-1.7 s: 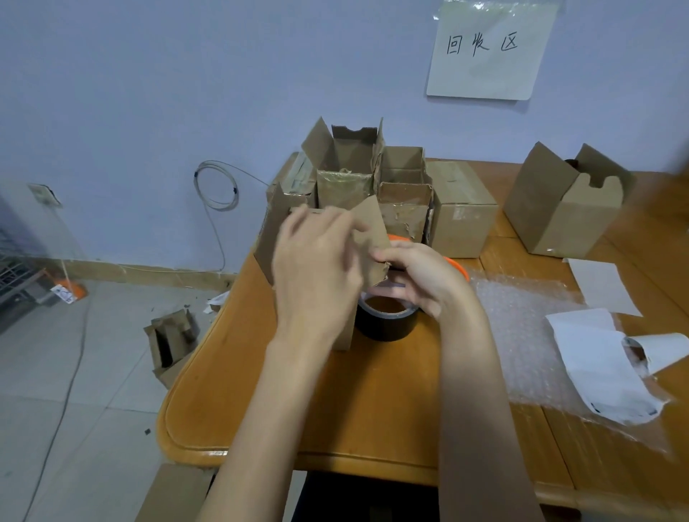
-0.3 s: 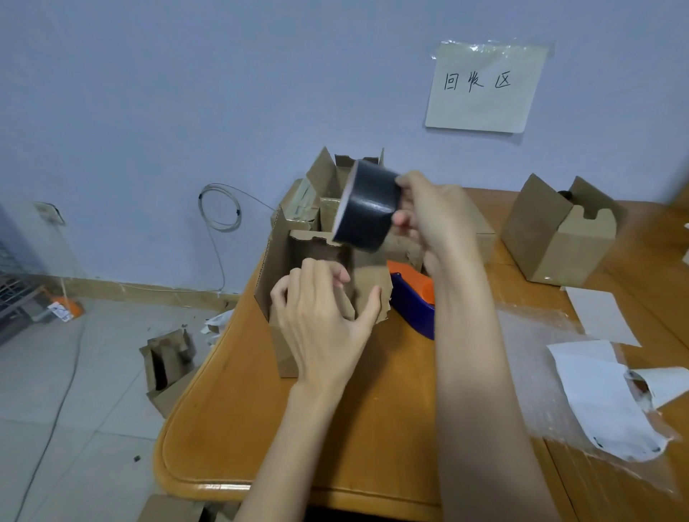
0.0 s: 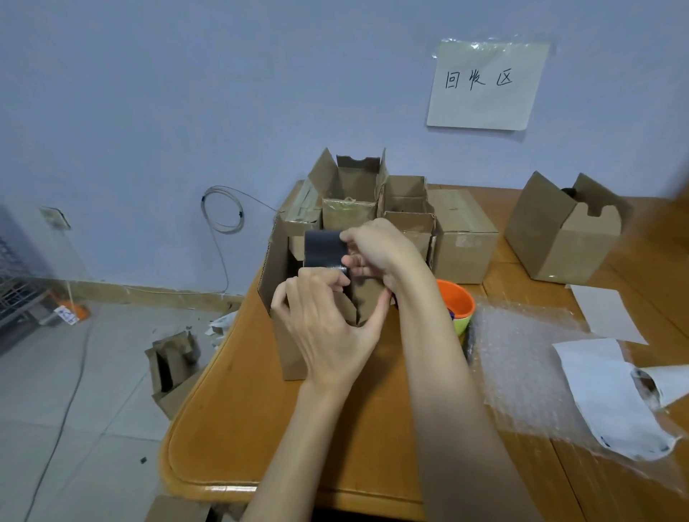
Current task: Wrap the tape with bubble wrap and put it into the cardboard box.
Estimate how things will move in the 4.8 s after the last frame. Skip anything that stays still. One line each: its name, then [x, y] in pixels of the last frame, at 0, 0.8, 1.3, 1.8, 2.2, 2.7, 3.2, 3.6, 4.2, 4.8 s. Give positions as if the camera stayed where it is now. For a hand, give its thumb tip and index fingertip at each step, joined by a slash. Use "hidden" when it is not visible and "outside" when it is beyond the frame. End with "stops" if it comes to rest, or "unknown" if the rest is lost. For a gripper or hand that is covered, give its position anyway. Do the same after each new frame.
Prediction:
cardboard box with notched flaps: [289, 312] [307, 311] [319, 311] stops
black tape roll: [326, 251] [323, 277] [321, 292] stops
bubble wrap sheet: [525, 366] [525, 366] [525, 366] [525, 366] [546, 345] [513, 307] [505, 306] [492, 303] [504, 318] [505, 280]
printed express label: [611, 401] [611, 401] [611, 401] [611, 401] [611, 401] [611, 401] [494, 345] [490, 342] [565, 320] [565, 320]

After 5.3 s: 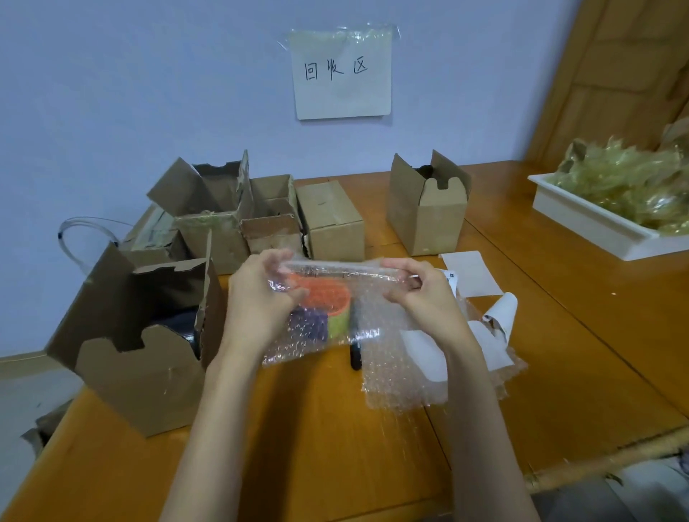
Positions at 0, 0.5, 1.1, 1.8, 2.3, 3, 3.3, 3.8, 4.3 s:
bubble wrap sheet: [336, 305] [342, 237] [332, 274] [333, 298] [301, 218] [144, 283] [153, 293] [154, 294] [163, 299]
left hand: [307, 285]/[294, 248] [293, 217]/[256, 203] [313, 277]/[319, 251] [324, 285]/[313, 271] [292, 235]/[284, 188] [148, 270]/[130, 257] [150, 286]/[135, 267] [150, 257]/[150, 255] [159, 179]/[138, 142]
right hand: [384, 291]/[378, 260] [357, 253]/[358, 253] [360, 285]/[356, 255] [350, 294]/[351, 276] [302, 239]/[314, 223] [159, 258]/[153, 252] [157, 279]/[167, 255] [165, 262]/[170, 253] [182, 221]/[176, 200]

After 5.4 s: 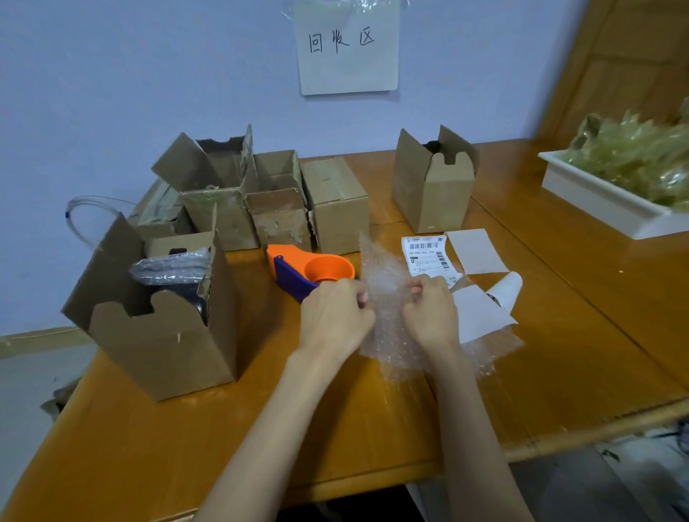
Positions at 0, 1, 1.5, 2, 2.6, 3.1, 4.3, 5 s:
bubble wrap sheet: [393, 307] [341, 288] [339, 264] [336, 263] [325, 290] [109, 181] [125, 298] [140, 286]
left hand: [365, 298]/[364, 312] [304, 264]/[308, 235] [324, 251]/[321, 248] [316, 261]/[322, 244] [330, 271]/[311, 253] [142, 177]/[121, 142] [160, 307]/[157, 290] [155, 319]/[146, 304]
right hand: [413, 298]/[409, 280] [384, 270]/[381, 246] [360, 287]/[367, 268] [359, 251]/[357, 245] [341, 287]/[350, 265] [180, 195]/[210, 167] [209, 294]/[186, 293] [186, 300]/[195, 293]

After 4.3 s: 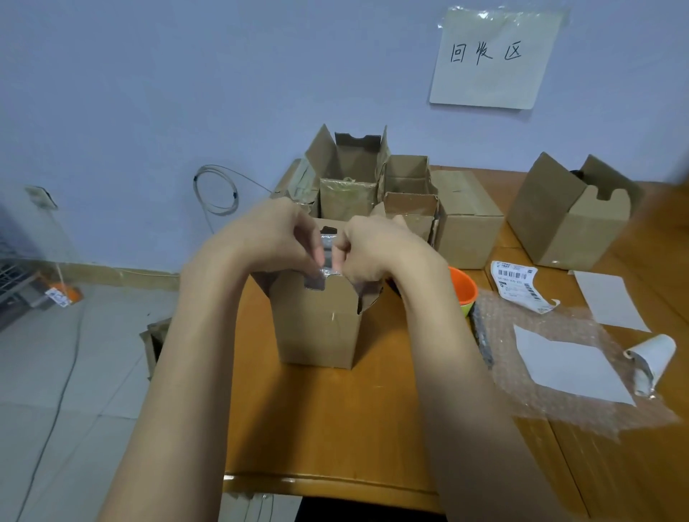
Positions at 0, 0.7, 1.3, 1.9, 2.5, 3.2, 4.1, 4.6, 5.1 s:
cardboard box with notched flaps: [317, 307] [317, 307] [317, 307] [317, 307] [317, 307] [336, 292] [335, 301] stops
bubble wrap sheet: [327, 242] [327, 242] [327, 242] [327, 242] [327, 242] [327, 242] [317, 250] [314, 253] hidden
bubble wrap sheet: [323, 271] [328, 262] [331, 256] [327, 246] [335, 252] [335, 252] hidden hidden hidden
left hand: [320, 284]/[322, 267] [305, 292]/[302, 277] [301, 256]/[308, 258] [314, 250]/[315, 254] [277, 191]/[280, 160] [251, 215]/[276, 241] [313, 267]/[278, 255] [285, 253]/[264, 252] [292, 252]/[280, 252]
right hand: [358, 282]/[335, 275] [328, 281]/[332, 276] [332, 240]/[334, 225] [334, 231]/[331, 229] [337, 220]/[350, 212] [418, 269]/[395, 243] [306, 264]/[340, 268] [331, 251]/[330, 258] [305, 274]/[300, 290]

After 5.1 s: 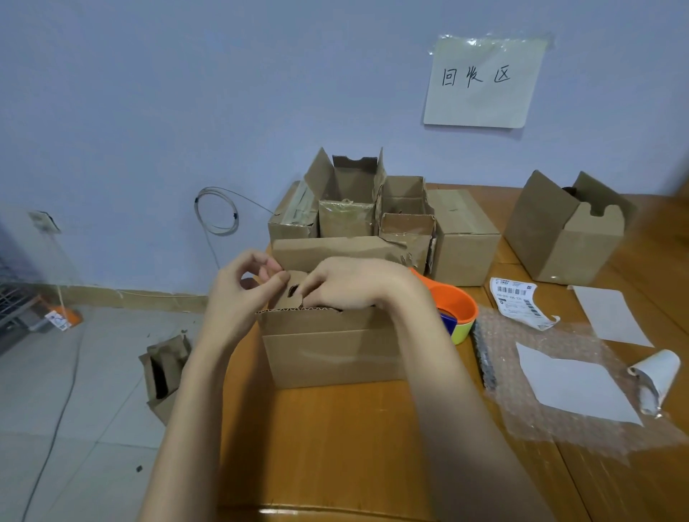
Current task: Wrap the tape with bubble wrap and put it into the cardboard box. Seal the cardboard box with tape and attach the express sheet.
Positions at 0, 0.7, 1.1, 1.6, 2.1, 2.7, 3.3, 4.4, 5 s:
cardboard box with notched flaps: [336, 328] [343, 329] [342, 328] [351, 328] [368, 322] stops
orange and blue tape dispenser: [449, 308] [449, 308] [449, 308] [437, 300] [478, 235] [459, 234] [476, 242] [483, 251] [472, 254]
left hand: [292, 275]/[280, 275] [285, 278]/[286, 268] [284, 275]/[295, 291] [312, 298]/[302, 275] [339, 234]/[337, 229] [384, 212]/[401, 221] [411, 211]/[415, 216] [457, 222]/[446, 234] [426, 244]/[423, 243]
right hand: [305, 298]/[301, 314] [398, 291]/[383, 296] [379, 287]/[387, 269] [426, 312]/[433, 300] [519, 236]/[516, 242] [490, 221]/[487, 218] [500, 219]/[475, 216] [507, 222]/[471, 219] [490, 233]/[472, 236]

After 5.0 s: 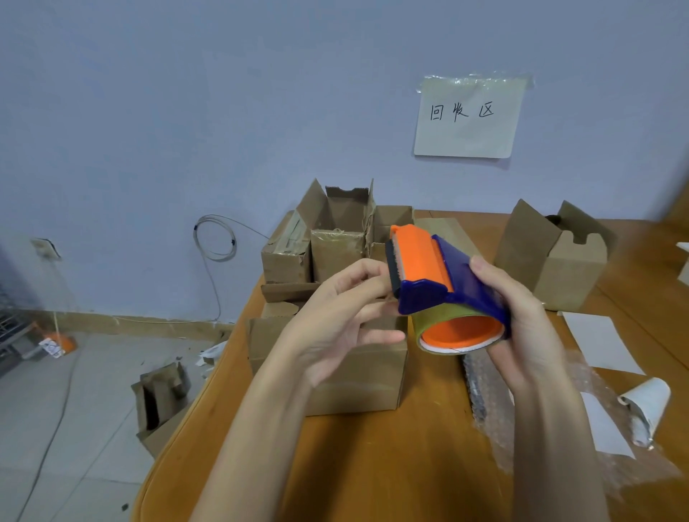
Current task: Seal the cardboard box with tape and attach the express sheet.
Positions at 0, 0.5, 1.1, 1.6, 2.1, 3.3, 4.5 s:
cardboard box with notched flaps: [353, 375] [353, 375] [353, 375] [353, 375] [325, 358] stops
orange and blue tape dispenser: [445, 288] [451, 284] [431, 283] [463, 277] [462, 285] [417, 296] [415, 299]
left hand: [403, 278]/[401, 277] [405, 282]/[409, 281] [365, 271]/[376, 280] [234, 271]/[248, 275] [298, 332]/[254, 293] [262, 336]/[247, 312] [252, 318]/[250, 328]
right hand: [464, 267]/[449, 270] [494, 270]/[474, 264] [435, 262]/[464, 249] [465, 241]/[492, 264] [471, 250]/[489, 269] [399, 265]/[431, 272] [401, 266]/[435, 275]

